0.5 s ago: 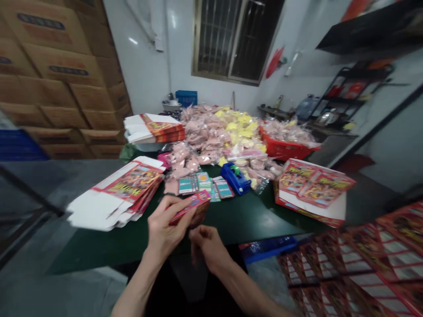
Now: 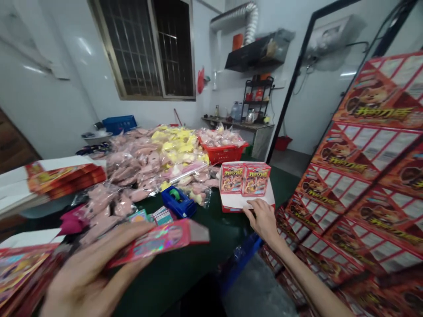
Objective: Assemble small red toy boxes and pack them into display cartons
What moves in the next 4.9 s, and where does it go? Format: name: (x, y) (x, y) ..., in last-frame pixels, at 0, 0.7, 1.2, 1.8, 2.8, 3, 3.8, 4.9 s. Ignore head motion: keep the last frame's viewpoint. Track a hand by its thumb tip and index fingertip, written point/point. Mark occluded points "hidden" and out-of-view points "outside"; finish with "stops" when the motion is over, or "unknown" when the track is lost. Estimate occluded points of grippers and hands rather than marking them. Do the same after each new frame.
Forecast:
small red toy box: (180, 215) (231, 166) hidden hidden hidden hidden hidden hidden
small red toy box with white flaps: (17, 271) (17, 271) (17, 271) outside (123, 279) (114, 286) (106, 294) (115, 293)
right hand: (246, 208)/(247, 205) (251, 216)/(248, 215) (219, 226)/(221, 226) outside (117, 252)/(113, 245) (117, 261)/(124, 244) (122, 264)/(112, 247) (131, 269)/(122, 270)

